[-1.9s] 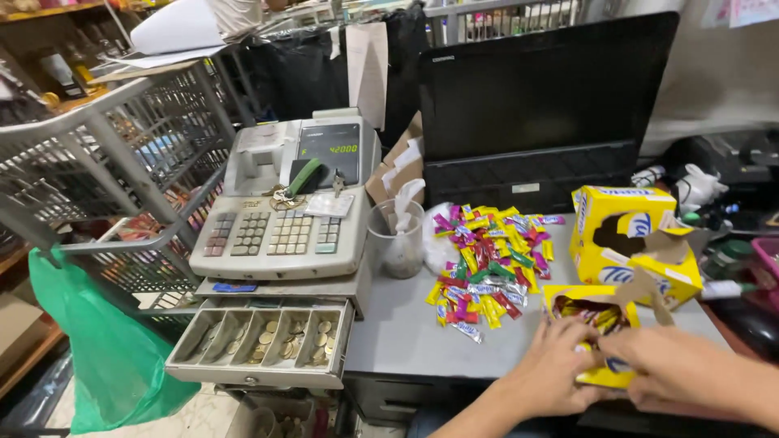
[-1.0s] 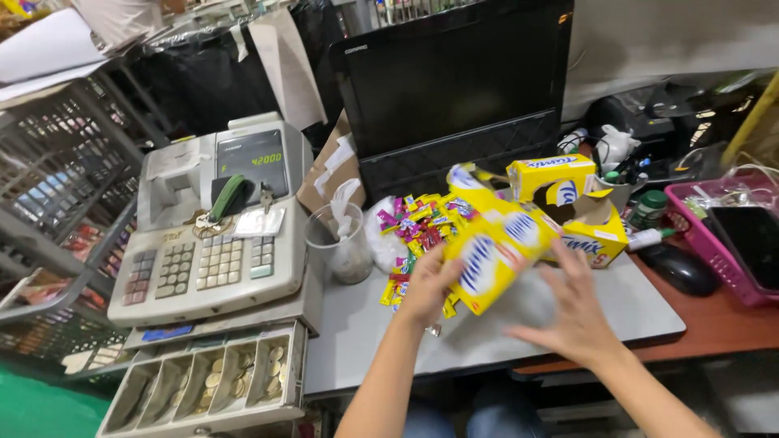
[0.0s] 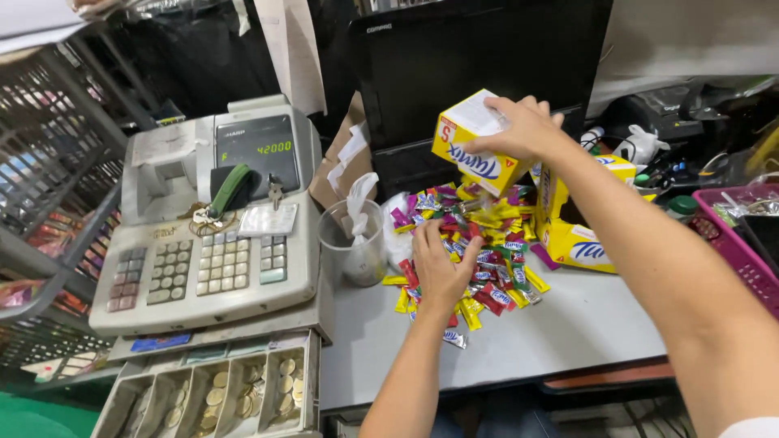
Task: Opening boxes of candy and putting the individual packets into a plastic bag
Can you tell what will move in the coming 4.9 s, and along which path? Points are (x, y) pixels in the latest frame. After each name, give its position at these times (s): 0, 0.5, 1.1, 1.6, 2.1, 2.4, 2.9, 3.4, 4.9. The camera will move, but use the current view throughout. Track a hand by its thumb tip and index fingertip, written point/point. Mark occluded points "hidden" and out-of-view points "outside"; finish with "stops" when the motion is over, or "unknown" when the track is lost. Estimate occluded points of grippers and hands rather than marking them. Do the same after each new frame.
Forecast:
yellow Tumix candy box: (481, 144) (493, 138) (542, 108) (546, 135) (525, 165) stops
left hand: (481, 242)/(444, 223) (479, 241)/(448, 229) (474, 237)/(451, 232) (477, 242)/(468, 254) (373, 234)/(398, 235) (379, 230)/(400, 234) (392, 221)/(401, 230) (401, 227)/(400, 221) (405, 235)/(400, 233)
right hand: (463, 151)/(486, 101) (469, 147)/(496, 94) (592, 66)/(569, 88) (553, 128)/(555, 100) (424, 256)/(421, 251) (416, 260)/(418, 243) (417, 250)/(417, 248) (411, 245)/(412, 242) (417, 249)/(413, 239)

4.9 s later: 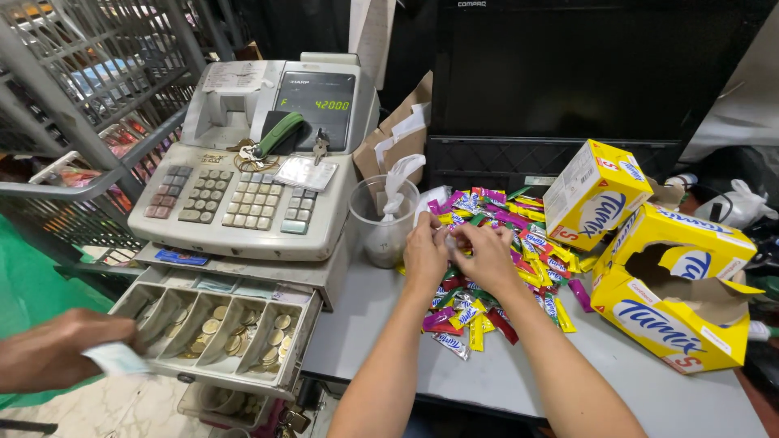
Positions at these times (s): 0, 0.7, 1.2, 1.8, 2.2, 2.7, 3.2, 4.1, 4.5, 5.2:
small clear plastic bag: (453, 242) (467, 234) (495, 225) (490, 239) (498, 236) (488, 239) (484, 241) (482, 238) stops
left hand: (444, 231)/(439, 228) (459, 237)/(457, 235) (460, 238)/(456, 210) (450, 227)/(449, 206) (460, 231)/(447, 215) (467, 229)/(452, 213) (471, 232)/(452, 211) (460, 223)/(449, 217) (460, 240)/(443, 225) (473, 232)/(453, 217)
right hand: (452, 251)/(451, 238) (465, 234)/(464, 224) (530, 203)/(531, 198) (530, 211)/(532, 201) (531, 206)/(545, 194) (516, 214)/(535, 192) (496, 222)/(511, 203) (505, 223)/(507, 210) (507, 223)/(512, 211) (496, 226)/(495, 219)

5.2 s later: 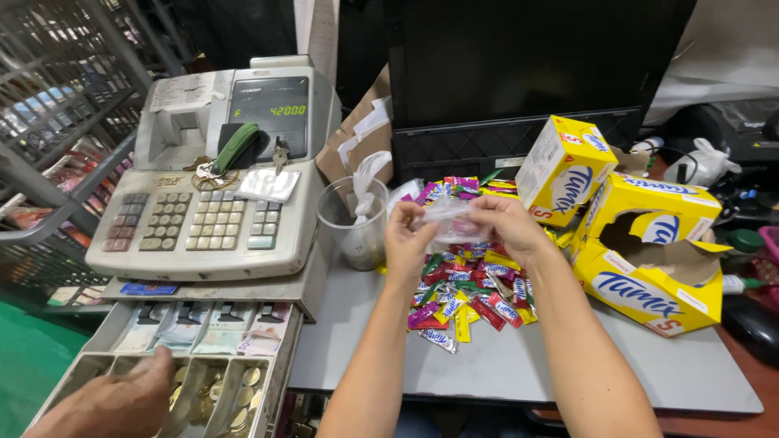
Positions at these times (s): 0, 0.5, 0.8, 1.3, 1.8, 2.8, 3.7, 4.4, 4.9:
small clear plastic bag: (452, 223) (443, 212) (459, 224) (467, 243) (462, 247) (472, 261) (473, 253) (476, 261) (476, 260)
left hand: (444, 223)/(422, 210) (419, 230)/(439, 210) (445, 224)/(452, 217) (446, 243)/(467, 235) (457, 244)/(455, 219) (464, 260)/(465, 233) (460, 247)/(458, 223) (466, 255)/(468, 233) (463, 251)/(469, 229)
right hand: (467, 214)/(466, 207) (491, 234)/(504, 218) (501, 236)/(509, 216) (488, 203)/(497, 189) (456, 244)/(454, 227) (503, 202)/(509, 183) (486, 200)/(487, 196) (502, 217)/(501, 200) (479, 235)/(465, 204)

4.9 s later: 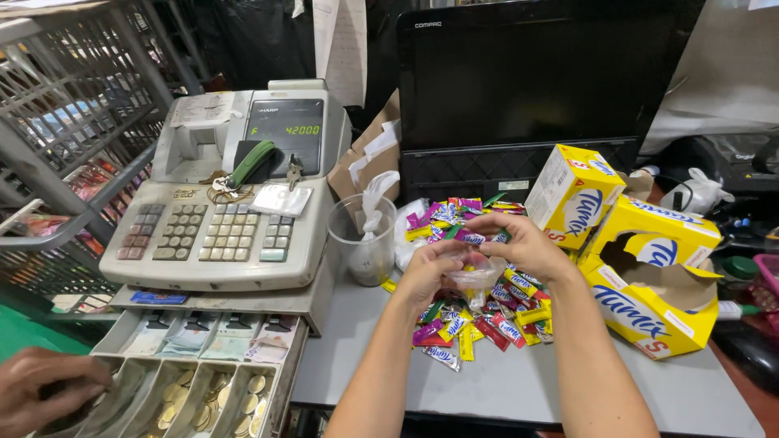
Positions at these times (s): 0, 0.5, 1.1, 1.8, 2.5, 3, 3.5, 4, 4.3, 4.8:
yellow candy packet: hidden hidden hidden hidden hidden hidden hidden hidden (527, 215) (506, 242)
right hand: (478, 250)/(465, 221) (484, 241)/(478, 205) (529, 263)/(518, 256) (492, 234)/(499, 216) (494, 253)/(501, 245) (493, 224)/(509, 217) (494, 256)/(505, 238) (509, 243)/(508, 234) (498, 225)/(497, 215) (482, 245)/(474, 247)

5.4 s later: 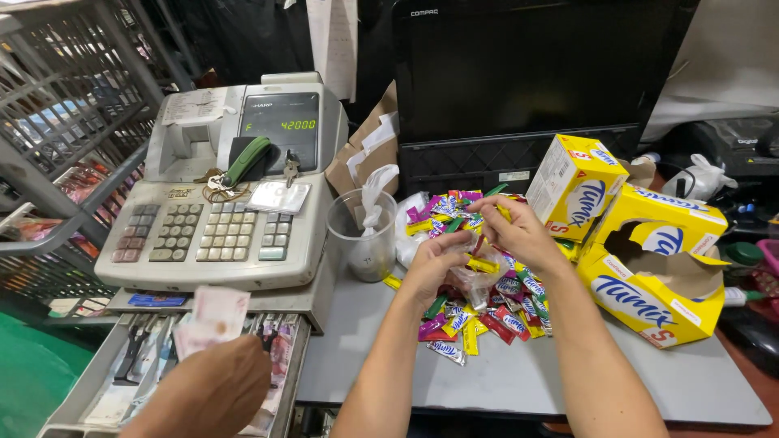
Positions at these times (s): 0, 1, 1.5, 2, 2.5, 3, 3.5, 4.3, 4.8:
small clear plastic bag: (476, 273) (470, 270) (472, 265) (470, 266) (468, 254) stops
yellow candy packet: hidden hidden (488, 209) (464, 240) hidden hidden hidden hidden hidden
left hand: (469, 259)/(469, 235) (461, 256)/(463, 231) (460, 254)/(461, 232) (459, 248)/(461, 230) (443, 238)/(446, 218) (449, 244)/(450, 222) stops
right hand: (481, 209)/(467, 207) (492, 268)/(481, 250) (488, 222)/(486, 217) (464, 227)/(458, 201) (485, 222)/(494, 214) (479, 262)/(497, 246) (503, 218)/(501, 205) (499, 296)/(506, 264) (516, 239)/(514, 231)

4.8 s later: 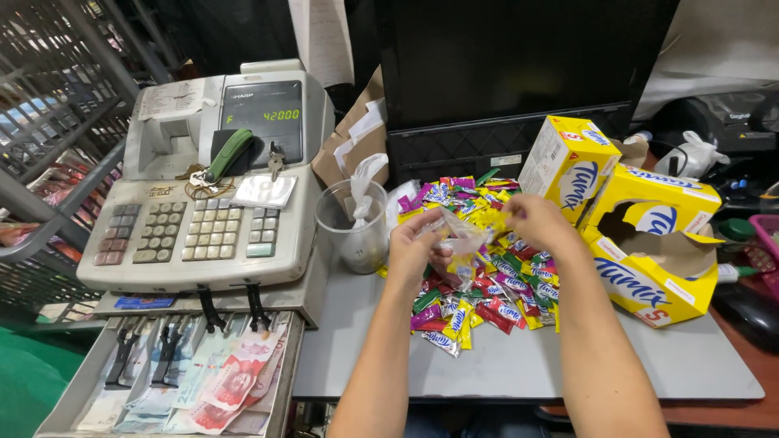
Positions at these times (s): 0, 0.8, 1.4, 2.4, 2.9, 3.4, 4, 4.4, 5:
right hand: (508, 225)/(506, 217) (459, 200)/(461, 176) (477, 202)/(488, 190) (497, 208)/(495, 192) (455, 214)/(456, 195) (484, 246)/(490, 236) (476, 212)/(488, 205) (478, 194)/(478, 174) (501, 236)/(503, 230)

